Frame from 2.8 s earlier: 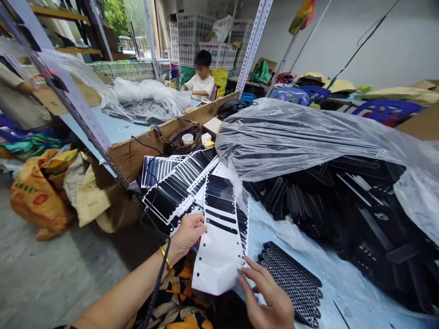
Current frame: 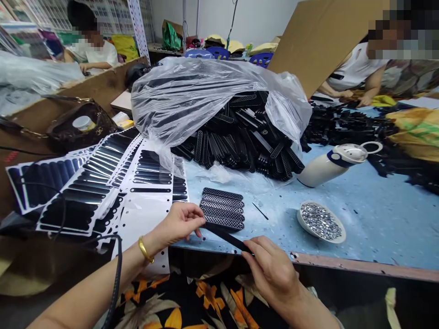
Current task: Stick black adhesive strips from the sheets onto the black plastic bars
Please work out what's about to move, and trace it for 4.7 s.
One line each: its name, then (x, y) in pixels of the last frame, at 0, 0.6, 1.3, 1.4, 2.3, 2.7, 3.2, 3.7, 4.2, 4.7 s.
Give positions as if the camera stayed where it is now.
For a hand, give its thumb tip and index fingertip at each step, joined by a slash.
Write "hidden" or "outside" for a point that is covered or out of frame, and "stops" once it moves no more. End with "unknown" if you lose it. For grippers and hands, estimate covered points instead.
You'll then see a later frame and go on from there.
black adhesive strip: (226, 238) (229, 208) (220, 221) stops
left hand: (207, 222)/(203, 220) (202, 216)/(204, 214) (202, 222)/(207, 218) (202, 222)/(207, 219) (201, 220)/(206, 218) (201, 220)/(206, 218) (203, 216)/(205, 218) (203, 212)/(202, 219) (202, 222)/(206, 215) (202, 222)/(206, 219)
right hand: (250, 248)/(238, 245) (243, 222)/(239, 220) (242, 227)/(232, 224) (241, 226)/(231, 223) (240, 226)/(235, 232) (239, 225)/(236, 235) (239, 225)/(234, 234) (240, 227)/(234, 236) (240, 227)/(234, 235) (241, 228)/(232, 230)

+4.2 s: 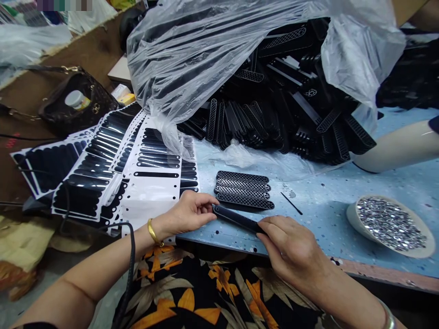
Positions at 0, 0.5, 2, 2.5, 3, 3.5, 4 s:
left hand: (216, 216)/(221, 208) (215, 215)/(220, 212) (217, 206)/(218, 212) (217, 204)/(217, 213) (220, 207)/(219, 217) stops
right hand: (267, 228)/(257, 235) (268, 230)/(254, 230) (267, 230)/(258, 238) (267, 230)/(259, 239) (267, 229)/(259, 232) (265, 235)/(257, 233) (268, 237)/(255, 229)

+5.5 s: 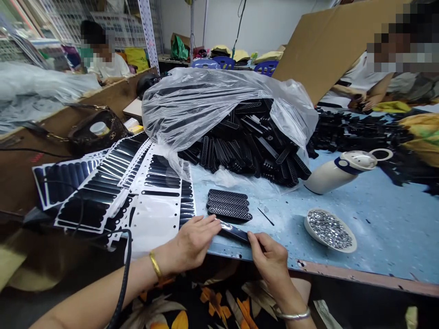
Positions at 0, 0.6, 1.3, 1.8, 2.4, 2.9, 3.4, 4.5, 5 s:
white backing sheet of black strips: (157, 202) (162, 209) (166, 242) (163, 258) (166, 232) (174, 218) stops
black adhesive strip: (160, 193) (163, 206) (158, 244) (168, 235) (250, 207) (233, 240) (229, 251) (239, 209) (237, 222)
left hand: (209, 239)/(226, 227) (153, 253)/(160, 232) (147, 250)/(147, 255) (167, 245)/(164, 245) (142, 223)/(142, 210) (216, 221)/(206, 233) (215, 236)/(208, 253) (211, 226)/(214, 219) (207, 230)/(208, 227)
right hand: (249, 231)/(250, 245) (203, 243)/(198, 235) (170, 250)/(163, 247) (170, 239)/(160, 243) (267, 208)/(267, 208) (266, 258)/(254, 246) (248, 263)/(238, 253) (251, 218)/(247, 214) (253, 230)/(246, 227)

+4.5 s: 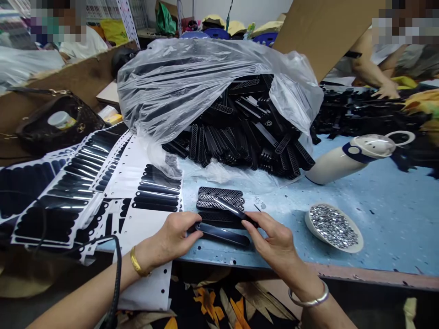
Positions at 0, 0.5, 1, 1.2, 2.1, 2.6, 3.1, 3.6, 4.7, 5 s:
black adhesive strip: (232, 208) (230, 226) (223, 218) (219, 216) (216, 216) (216, 216) (216, 216) (216, 216) (217, 219) (217, 220)
left hand: (201, 231)/(203, 223) (195, 236)/(196, 233) (196, 218)/(197, 214) (199, 218)/(203, 214) (199, 217)/(202, 214) (198, 217)/(201, 214) (199, 212)/(200, 213) (201, 211)/(199, 213) (202, 210)/(198, 217) (203, 211)/(199, 217)
right hand: (246, 220)/(241, 215) (247, 236)/(240, 232) (246, 224)/(237, 218) (239, 221)/(230, 217) (234, 221)/(226, 219) (234, 221)/(226, 220) (234, 221)/(226, 219) (234, 221)/(229, 219) (236, 225)/(228, 217) (237, 226)/(228, 216)

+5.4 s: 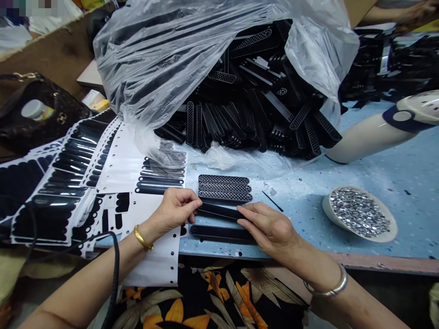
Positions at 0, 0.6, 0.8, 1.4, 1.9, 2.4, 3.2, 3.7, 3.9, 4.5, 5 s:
black adhesive strip: (219, 211) (220, 212) (219, 212) (224, 214) (245, 221) (248, 217) (249, 218) (249, 218) (249, 218) (250, 218) (239, 218)
black patterned plastic bar: (219, 214) (220, 215) (219, 215) (224, 217) (245, 223) (248, 219) (249, 220) (249, 220) (248, 220) (249, 220) (239, 221)
thin black pick tool: (272, 201) (272, 201) (272, 201) (273, 201) (271, 196) (273, 223) (258, 219) (256, 220) (256, 220) (272, 217) (255, 207)
left hand: (204, 202)/(200, 209) (205, 203)/(200, 209) (205, 204)/(200, 210) (201, 204)/(203, 206) (238, 221)/(242, 224) (243, 223)/(238, 225) (247, 221)/(239, 227) (245, 222)/(240, 226) (243, 221)/(241, 224) (243, 222)/(242, 224) (226, 211)/(229, 213)
right hand: (242, 219)/(231, 208) (242, 220)/(230, 209) (243, 219)/(233, 209) (281, 218)/(275, 215) (285, 202)/(281, 212) (286, 229)/(279, 236) (272, 223)/(258, 224) (267, 220)/(256, 225) (265, 221)/(255, 226) (281, 211)/(273, 211) (249, 213)/(253, 222)

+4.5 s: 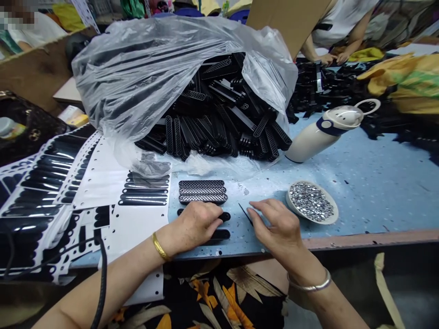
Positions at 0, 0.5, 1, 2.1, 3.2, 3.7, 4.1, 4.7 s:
black adhesive strip: (224, 216) (213, 216) (201, 215) (202, 216) stops
black patterned plastic bar: (224, 218) (213, 220) (201, 218) (202, 219) stops
thin black pick tool: (245, 213) (227, 207) (224, 208) (224, 210) (227, 209) (225, 209) stops
left hand: (218, 220)/(217, 223) (200, 211)/(203, 212) (181, 209)/(181, 213) stops
right hand: (248, 206)/(243, 207) (222, 211)/(227, 220) (218, 211)/(227, 220) (218, 216)/(228, 227) (225, 212)/(231, 225) (228, 214)/(226, 225) (228, 213)/(227, 221) (228, 215)/(229, 227)

